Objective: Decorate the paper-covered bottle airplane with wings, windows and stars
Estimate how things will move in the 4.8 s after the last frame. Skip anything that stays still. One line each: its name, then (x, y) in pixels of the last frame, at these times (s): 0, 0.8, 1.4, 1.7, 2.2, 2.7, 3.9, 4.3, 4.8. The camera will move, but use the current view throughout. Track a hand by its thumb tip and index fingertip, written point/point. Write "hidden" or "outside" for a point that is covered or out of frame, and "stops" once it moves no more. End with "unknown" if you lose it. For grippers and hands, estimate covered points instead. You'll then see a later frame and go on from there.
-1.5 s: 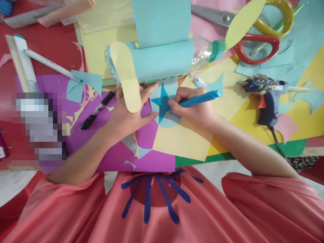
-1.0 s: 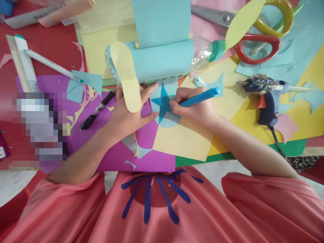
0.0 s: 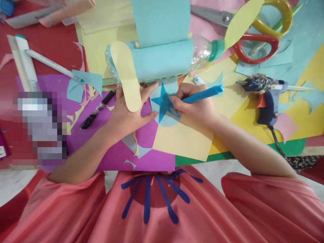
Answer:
blue marker pen: (200, 96) (207, 94) (199, 99) (202, 98) (200, 97) (204, 96) (201, 99) (201, 99) (201, 95)
right hand: (167, 100)/(181, 105) (180, 98)/(180, 101) (178, 104)/(190, 107) (179, 103)/(192, 105) (178, 101)/(191, 103) (180, 101)/(193, 104) (177, 105)/(194, 105) (176, 103)/(191, 105) (178, 99)/(191, 101)

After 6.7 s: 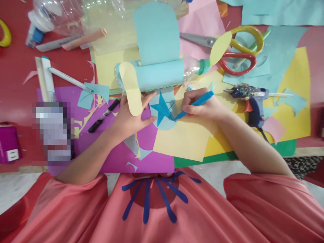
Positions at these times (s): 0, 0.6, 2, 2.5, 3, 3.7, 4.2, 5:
blue marker pen: (195, 105) (194, 106) (196, 109) (196, 109) (199, 103) (190, 97) stops
right hand: (177, 110)/(190, 112) (176, 110)/(178, 109) (175, 115)/(188, 116) (176, 115)/(186, 116) (179, 104)/(187, 109) (171, 97)/(178, 101) (173, 101)/(182, 106) (173, 99)/(181, 105)

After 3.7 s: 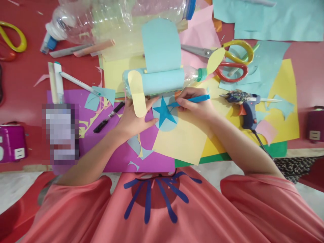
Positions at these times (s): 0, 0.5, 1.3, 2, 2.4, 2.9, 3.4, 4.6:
blue marker pen: (190, 101) (191, 103) (191, 102) (192, 103) (190, 101) (194, 101) (191, 101) (196, 98)
right hand: (172, 101)/(179, 105) (174, 104)/(182, 109) (174, 103)/(182, 108) (173, 103)/(183, 109) (173, 101)/(181, 105) (176, 100)/(184, 106) (175, 101)/(183, 106) (180, 96)/(186, 103)

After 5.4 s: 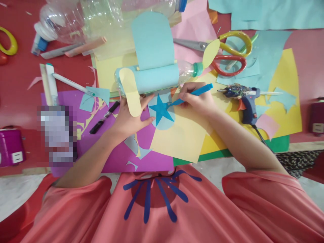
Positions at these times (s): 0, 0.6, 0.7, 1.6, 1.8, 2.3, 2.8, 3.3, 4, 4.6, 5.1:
blue marker pen: (191, 96) (189, 97) (192, 95) (191, 95) (190, 96) (190, 95) (191, 94) (192, 94) (189, 98) (199, 82) (208, 68)

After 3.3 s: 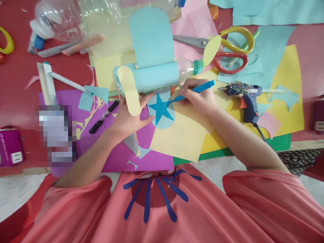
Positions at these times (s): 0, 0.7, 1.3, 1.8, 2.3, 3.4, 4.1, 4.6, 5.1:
blue marker pen: (192, 92) (189, 97) (200, 80) (208, 66) (200, 87) (228, 76) (209, 84) (198, 98) (190, 105)
paper-covered bottle airplane: (155, 76) (155, 76) (155, 77) (158, 71) (143, 60) (146, 49) (151, 61) (155, 66) (154, 68)
left hand: (150, 115)/(151, 95) (150, 115)/(152, 95) (150, 115)/(152, 95) (150, 109)/(150, 93) (159, 120)/(162, 99) (118, 88)/(101, 73) (111, 85)/(102, 74) (113, 87)/(105, 64) (150, 109)/(152, 91)
right hand: (179, 93)/(183, 99) (173, 96)/(180, 102) unknown

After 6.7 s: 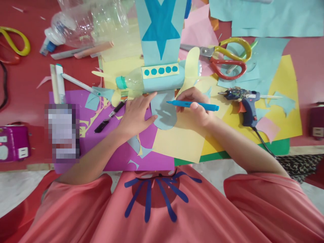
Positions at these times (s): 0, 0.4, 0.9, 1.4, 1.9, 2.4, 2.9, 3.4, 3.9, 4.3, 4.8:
blue marker pen: (193, 105) (186, 110) (203, 101) (188, 98) (171, 105) (171, 105) (180, 103) (190, 103) (195, 102) (199, 103) (197, 109)
right hand: (189, 107)/(178, 103) (181, 113)/(168, 105) (197, 99)/(185, 98) (169, 101)/(172, 101) (156, 105)/(161, 108) (158, 107)/(162, 109) (166, 105)/(171, 107) (174, 102)/(179, 108) (180, 103)/(184, 108) (183, 101)/(188, 108) (183, 108)/(185, 109)

